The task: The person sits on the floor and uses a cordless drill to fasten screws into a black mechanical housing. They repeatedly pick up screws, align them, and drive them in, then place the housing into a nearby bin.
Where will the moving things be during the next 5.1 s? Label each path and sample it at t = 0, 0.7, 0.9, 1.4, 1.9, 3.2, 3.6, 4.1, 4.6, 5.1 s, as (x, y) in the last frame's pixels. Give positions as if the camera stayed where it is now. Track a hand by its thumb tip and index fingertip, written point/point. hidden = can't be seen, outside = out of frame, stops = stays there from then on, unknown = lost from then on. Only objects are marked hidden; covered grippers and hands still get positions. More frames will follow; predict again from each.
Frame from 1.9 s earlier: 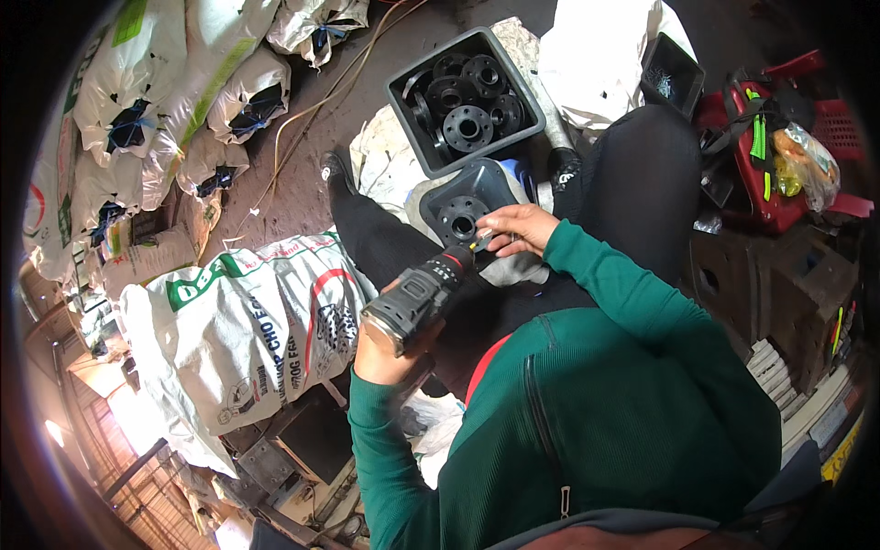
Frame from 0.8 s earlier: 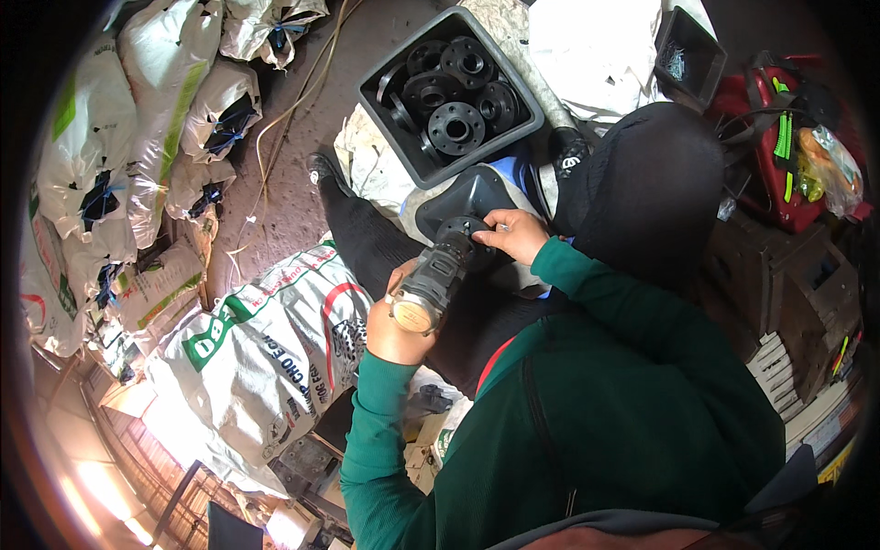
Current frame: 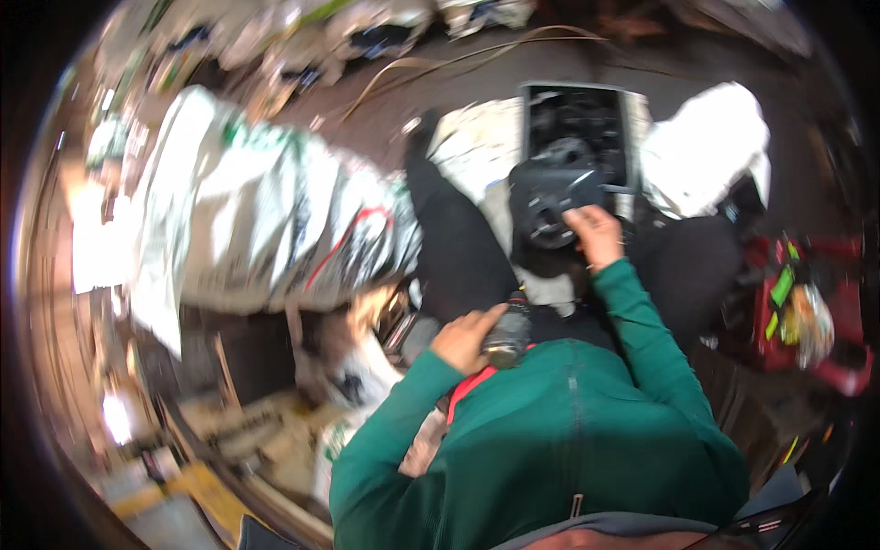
grey cordless drill: (506, 334) (470, 334) (470, 334) (470, 334) (470, 334) (470, 334) (486, 342) (438, 317) (465, 320) (461, 330)
black horn-shaped housing with flange: (554, 203) (404, 305) (391, 302) hidden hidden hidden hidden hidden hidden hidden
handful of small silver screws: hidden hidden hidden hidden hidden hidden hidden (567, 255) (556, 273) (551, 278)
left hand: (490, 356)/(508, 304) (174, 328)/(156, 317) (177, 207)/(164, 195) (212, 175)/(198, 179) (202, 209)/(189, 213) (474, 267)/(471, 247) (467, 362)/(477, 316) (454, 349)/(441, 289) (481, 355)/(477, 298) (478, 364)/(475, 299)
right hand: (565, 213)/(568, 217) (435, 300)/(432, 297) (418, 299)/(415, 295) (657, 180)/(646, 176) (565, 165)/(568, 157) (533, 243)/(533, 236) (534, 249)/(537, 241) (561, 238)/(545, 223) (558, 250)/(542, 240) (545, 253)/(529, 246)

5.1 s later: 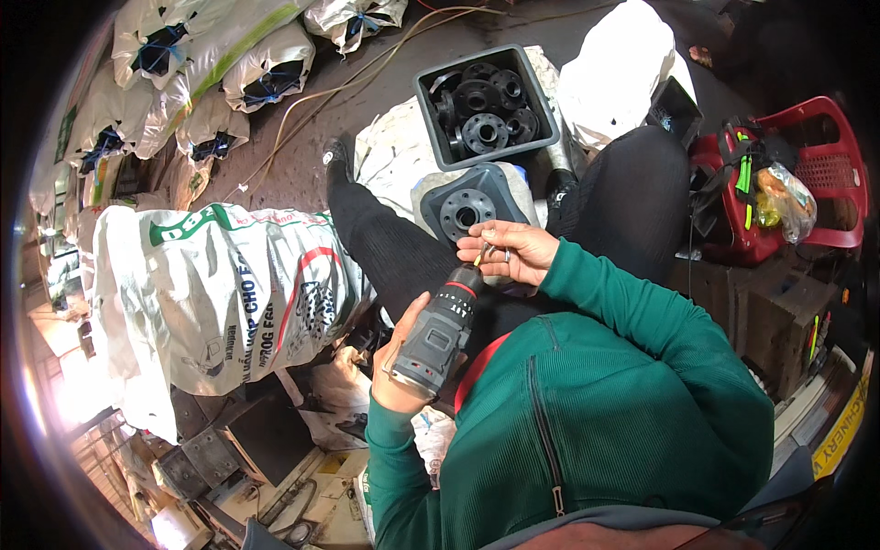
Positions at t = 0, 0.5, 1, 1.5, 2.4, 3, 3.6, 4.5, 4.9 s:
grey cordless drill: (436, 337) (462, 311) (444, 277) (466, 292) (488, 299) stops
handful of small silver screws: (503, 254) (505, 246) (501, 225) hidden hidden hidden hidden hidden hidden
left hand: (460, 365)/(431, 303) (473, 350)/(434, 285) (463, 320)/(432, 274) (471, 335)/(448, 283) (490, 341)/(456, 282) stops
right hand: (487, 232)/(471, 231) (492, 227)/(466, 228) (489, 205)/(462, 200) (498, 226)/(474, 221) (503, 230)/(478, 226) (500, 231)/(476, 227) stops

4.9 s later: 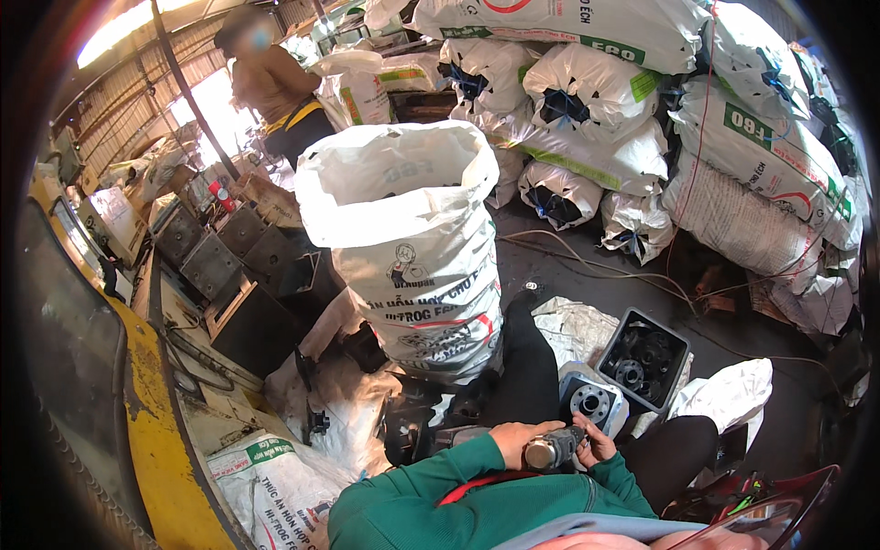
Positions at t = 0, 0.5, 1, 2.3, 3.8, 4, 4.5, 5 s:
grey cordless drill: (553, 448) (551, 451) (551, 450) (536, 387) (556, 367) (558, 373) stops
left hand: (541, 465)/(565, 419) (542, 471)/(563, 423) (540, 467)/(563, 420) (536, 415)/(540, 382) (551, 392)/(552, 378) (551, 393)/(559, 376) (557, 397)/(564, 380) (552, 405)/(567, 390)
right hand: (591, 426)/(579, 413) (590, 427)/(577, 414) (588, 426)/(575, 414) (618, 403)/(608, 408) (591, 390)/(584, 411) (589, 397)/(585, 417) (585, 405)/(584, 421) (603, 405)/(599, 408)

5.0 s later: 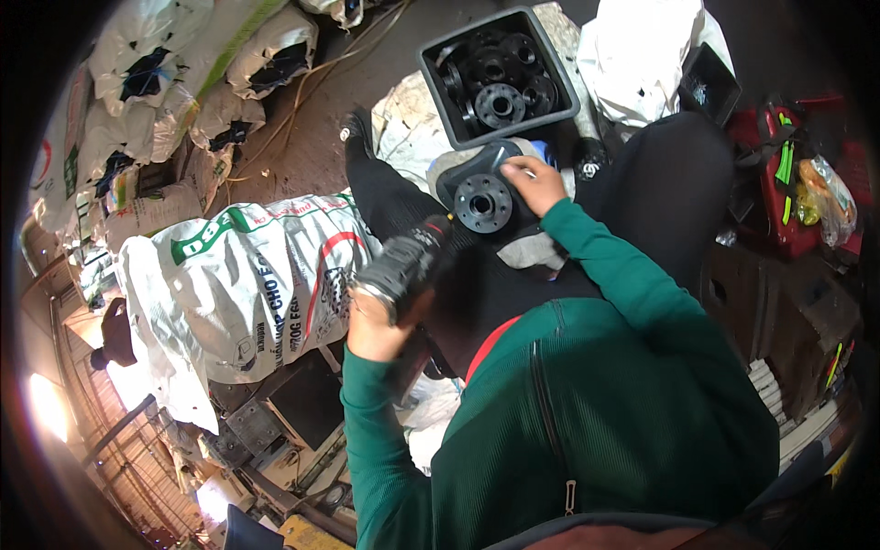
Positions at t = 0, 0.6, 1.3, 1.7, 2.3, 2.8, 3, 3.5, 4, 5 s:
grey cordless drill: (401, 268) (443, 300) (434, 299) (429, 241) (410, 244) (400, 244) (407, 241) (424, 225) (436, 219) (443, 286)
black horn-shaped housing: (484, 187) (484, 183) (484, 183) (483, 181) (483, 182) (478, 177) (477, 176) (477, 172) (484, 166) (477, 183)
left hand: (426, 297)/(422, 266) (469, 320)/(450, 275) (456, 309)/(435, 264) (450, 265)/(435, 226) (431, 272)/(417, 233) (426, 268)/(408, 228) (427, 263)/(416, 234) (441, 250)/(427, 215) (436, 244)/(436, 211) (462, 314)/(450, 277)
right hand: (507, 172)/(510, 173) (512, 197)/(492, 189) (517, 206)/(496, 195) (500, 180)/(508, 197) (495, 183)/(490, 183) (490, 177)/(483, 175) (491, 176)/(483, 174) (491, 178)/(482, 177) (488, 180)/(481, 180) (522, 180)/(489, 185)

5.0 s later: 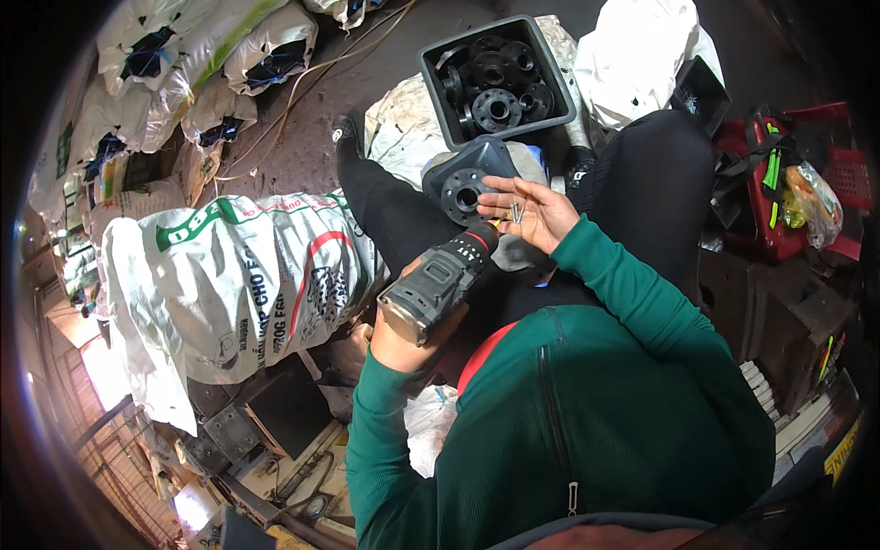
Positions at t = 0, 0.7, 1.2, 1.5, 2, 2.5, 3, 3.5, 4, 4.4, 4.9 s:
grey cordless drill: (440, 282) (416, 306) (416, 305) (416, 308) (406, 284) (422, 268) (426, 266) (436, 289) (449, 287) (445, 287) (444, 277)
handful of small silver screws: (517, 213) (509, 239) (503, 240) (503, 244) hidden hidden hidden (533, 206) (519, 224) (519, 226) hidden
left hand: (458, 311)/(448, 273) (443, 326)/(433, 305) (439, 331)/(421, 293) (438, 324)/(426, 292) (427, 309)/(410, 271) (432, 284)/(426, 244) (438, 279)/(430, 244) (460, 315)/(450, 272) (470, 310)/(457, 267) (466, 306)/(457, 261) (463, 294)/(455, 250)
right hand: (519, 180)/(485, 185) (488, 224)/(479, 221) (488, 216)/(477, 219) (488, 219)/(479, 222) (512, 192)/(504, 196) (489, 199)/(491, 205) (488, 198)/(491, 206) (522, 188)/(507, 182) (509, 198)/(499, 192) (506, 202)/(497, 196) (507, 204)/(500, 204)

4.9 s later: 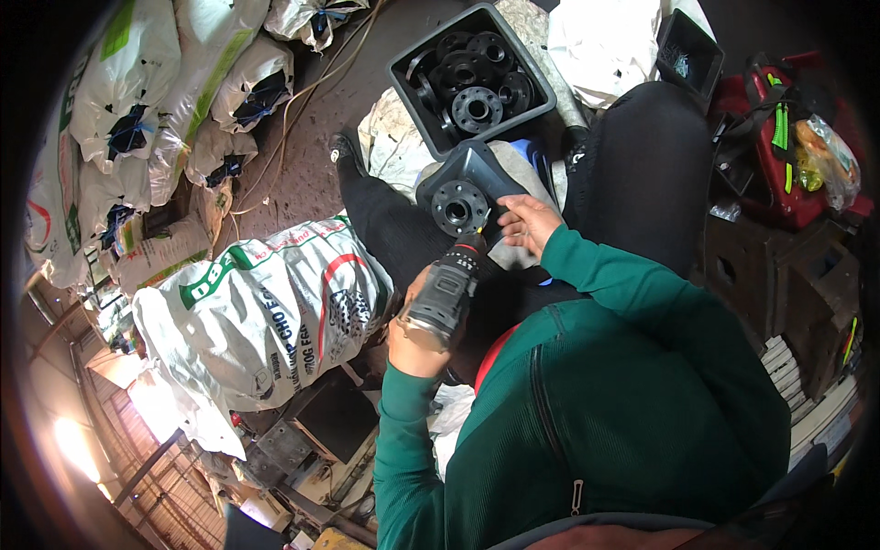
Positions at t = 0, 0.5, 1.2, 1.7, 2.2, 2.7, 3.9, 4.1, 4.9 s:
grey cordless drill: (443, 294) (435, 274) (441, 270) (503, 331) (476, 340) stops
black horn-shaped housing: (467, 187) (471, 189) (470, 191) (468, 167) (351, 374) (316, 452) hidden hidden hidden
black round flange with holes: (458, 209) (459, 212) (460, 214) (452, 191) (374, 355) hidden hidden hidden hidden
black horn-shaped housing: hidden hidden hidden hidden hidden hidden hidden (159, 368) (476, 208)
black round flange with holes: hidden hidden hidden hidden hidden hidden hidden (485, 55) (491, 180)
left hand: (460, 311)/(445, 271) (448, 290)/(437, 251) (452, 283)/(444, 242) (493, 367)/(471, 316) (364, 377)/(360, 371) (212, 448)/(198, 443) (188, 310)/(185, 307) (165, 411)/(154, 407) (536, 241)/(533, 212)
right hand: (500, 207)/(495, 206) (477, 230)/(481, 233) (476, 236)/(485, 240) (479, 195)/(494, 202) (428, 472)/(412, 459) outside/(434, 547) (516, 92)/(513, 89) (491, 79)/(498, 60) (499, 160)/(510, 156)

